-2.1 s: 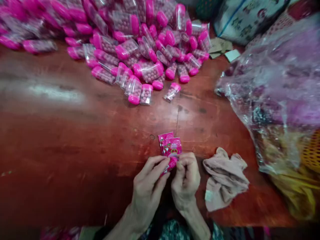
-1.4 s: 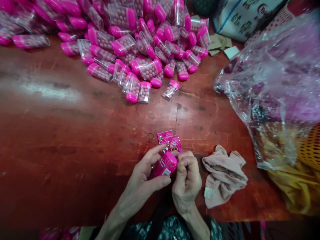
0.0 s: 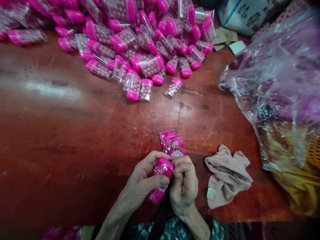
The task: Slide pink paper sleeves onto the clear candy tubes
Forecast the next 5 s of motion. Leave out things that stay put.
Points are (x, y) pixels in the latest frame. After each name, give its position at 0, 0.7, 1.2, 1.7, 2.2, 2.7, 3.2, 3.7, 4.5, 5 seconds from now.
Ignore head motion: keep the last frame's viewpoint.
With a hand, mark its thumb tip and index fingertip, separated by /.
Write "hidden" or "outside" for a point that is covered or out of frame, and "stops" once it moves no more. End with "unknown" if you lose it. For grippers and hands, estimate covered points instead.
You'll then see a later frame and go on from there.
clear candy tube with pink cap: (161, 179) (161, 184) (163, 173) (164, 172) (160, 180) (163, 185) (173, 196) (172, 192) (166, 200) (143, 196)
pink printed sleeve: (159, 184) (160, 189) (163, 180) (164, 177) (158, 184) (161, 189) (172, 200) (173, 198) (167, 209) (144, 201)
left hand: (170, 179)/(170, 162) (166, 174)/(168, 165) (163, 170)/(164, 163) (164, 167)/(167, 155) (163, 167)/(170, 157) (167, 168)/(169, 164) (176, 182)/(175, 171) (171, 182)/(169, 173) (169, 201)/(167, 188) (139, 189)/(143, 180)
right hand: (178, 170)/(174, 176) (179, 171)/(175, 179) (167, 172)/(165, 164) (173, 166)/(171, 163) (178, 168)/(174, 177) (180, 170)/(178, 179) (192, 180)/(187, 187) (179, 192)/(181, 181) (172, 193)/(168, 188) (166, 210)/(166, 184)

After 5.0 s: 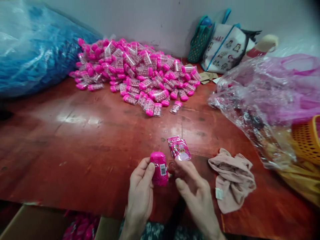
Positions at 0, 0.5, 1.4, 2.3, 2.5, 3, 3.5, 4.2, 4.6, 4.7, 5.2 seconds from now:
clear candy tube with pink cap: (159, 168) (161, 177) (167, 181) (176, 172) (174, 166) (164, 167) (163, 164) (153, 163) (169, 173) (171, 176) (182, 167)
pink printed sleeve: (159, 171) (161, 186) (166, 182) (176, 178) (174, 172) (166, 170) (165, 167) (154, 167) (168, 179) (169, 181) (175, 187)
left hand: (157, 161)/(158, 159) (157, 168)/(163, 163) (172, 184)/(171, 186) (157, 168)/(164, 165) (169, 170)/(165, 159) (157, 158)/(160, 155) (161, 161)/(163, 170) (153, 158)/(157, 159) (174, 174)/(173, 166) (178, 178)/(177, 168) (181, 182)/(180, 180)
right hand: (175, 180)/(174, 161) (160, 169)/(162, 153) (174, 167)/(169, 171) (168, 172)/(165, 164) (172, 166)/(168, 165) (165, 174)/(162, 162) (164, 171)/(165, 164) (167, 182)/(155, 181) (174, 167)/(171, 163) (171, 168)/(169, 168) (188, 158)/(185, 158)

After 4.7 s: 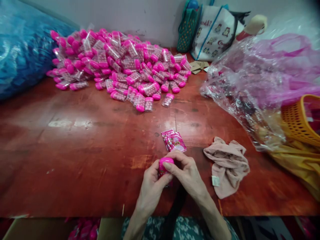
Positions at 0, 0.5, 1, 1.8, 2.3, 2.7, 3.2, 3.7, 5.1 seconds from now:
clear candy tube with pink cap: (166, 170) (176, 160) (172, 164) (181, 156) (193, 155) stops
pink printed sleeve: (165, 175) (171, 180) (170, 178) (173, 181) (159, 163) (159, 162) (164, 167) (162, 172) (161, 165)
left hand: (173, 171)/(172, 162) (176, 175)/(176, 173) (172, 171)/(173, 168) (175, 170)/(176, 168) (158, 155)/(160, 154) (155, 156)/(158, 153) (155, 162)/(154, 155) (153, 166)/(160, 166) (149, 167)/(154, 166)
right hand: (165, 162)/(163, 163) (182, 151)/(179, 150) (175, 156)/(172, 151) (185, 152)/(189, 140) (191, 160)/(192, 145) (170, 166)/(165, 159) (176, 163)/(171, 161) (173, 165)/(167, 167) (168, 167)/(166, 171)

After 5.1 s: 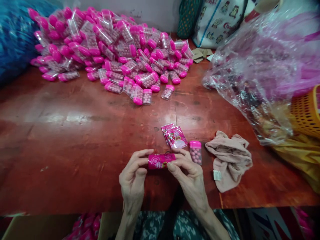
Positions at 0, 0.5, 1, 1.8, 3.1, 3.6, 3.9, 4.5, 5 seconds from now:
clear candy tube with pink cap: (195, 152) (195, 152) (195, 152) (195, 152) (192, 158) (180, 162) (179, 166) (178, 164) (173, 162)
pink printed sleeve: (162, 161) (162, 166) (157, 163) (156, 159) (154, 159) (155, 158) (156, 161) (156, 160) (152, 154)
left hand: (148, 164)/(154, 162) (151, 161)/(160, 162) (148, 155)/(154, 151) (146, 152)/(153, 148) (148, 153)/(151, 146) (151, 152)/(156, 147) (151, 153)/(157, 148) (152, 156)/(156, 151) (158, 156)/(151, 146)
right hand: (169, 163)/(166, 168) (170, 162)/(170, 165) (181, 159)/(182, 164) (173, 165)/(173, 169) (191, 160)/(191, 153) (178, 168)/(179, 157) (178, 170)/(177, 160) (177, 172)/(176, 159) (171, 168)/(172, 157)

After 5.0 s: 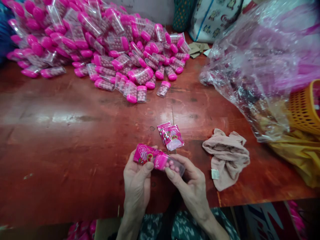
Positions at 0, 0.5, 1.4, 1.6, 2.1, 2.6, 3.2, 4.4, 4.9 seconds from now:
clear candy tube with pink cap: (170, 165) (170, 165) (171, 167) (171, 168) (161, 167) (162, 169) (166, 165) hidden hidden
pink printed sleeve: (147, 156) (151, 151) (152, 154) (153, 152) (151, 146) (152, 147) (157, 150) hidden hidden
left hand: (154, 159)/(146, 148) (163, 159)/(165, 155) (163, 158)/(165, 156) (165, 159)/(168, 155) (157, 155)/(163, 154) (156, 157)/(164, 156) (163, 162)/(168, 159) unknown
right hand: (167, 171)/(169, 158) (166, 172)/(168, 157) (167, 174)/(167, 156) (164, 173)/(162, 160) (162, 177)/(154, 167) (164, 174)/(156, 174) (168, 171)/(159, 168) (233, 159)/(248, 144) (241, 154)/(232, 149)

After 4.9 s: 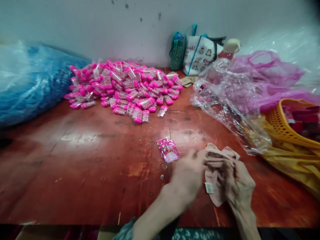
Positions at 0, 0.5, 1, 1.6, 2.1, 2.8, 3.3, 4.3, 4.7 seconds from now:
pink printed sleeve: (170, 151) (170, 151) (167, 148) (169, 145) (180, 145) (167, 154) (156, 158) (158, 157) (154, 159)
beige cloth: (218, 170) (223, 175) (222, 172) stops
left hand: (201, 169)/(208, 158) (220, 159)/(220, 159) (159, 150)/(159, 149) (163, 149)/(163, 144) (163, 147)/(164, 144) (162, 151)/(162, 150) (153, 156)/(149, 155) (154, 159)/(150, 160) (149, 157)/(151, 158)
right hand: (229, 165)/(225, 162) (236, 155)/(229, 155) (169, 149)/(172, 152) (173, 149)/(173, 147) (178, 148)/(176, 149) (164, 160)/(162, 154) (159, 159)/(158, 168) (161, 157)/(157, 161) (158, 157)/(157, 165)

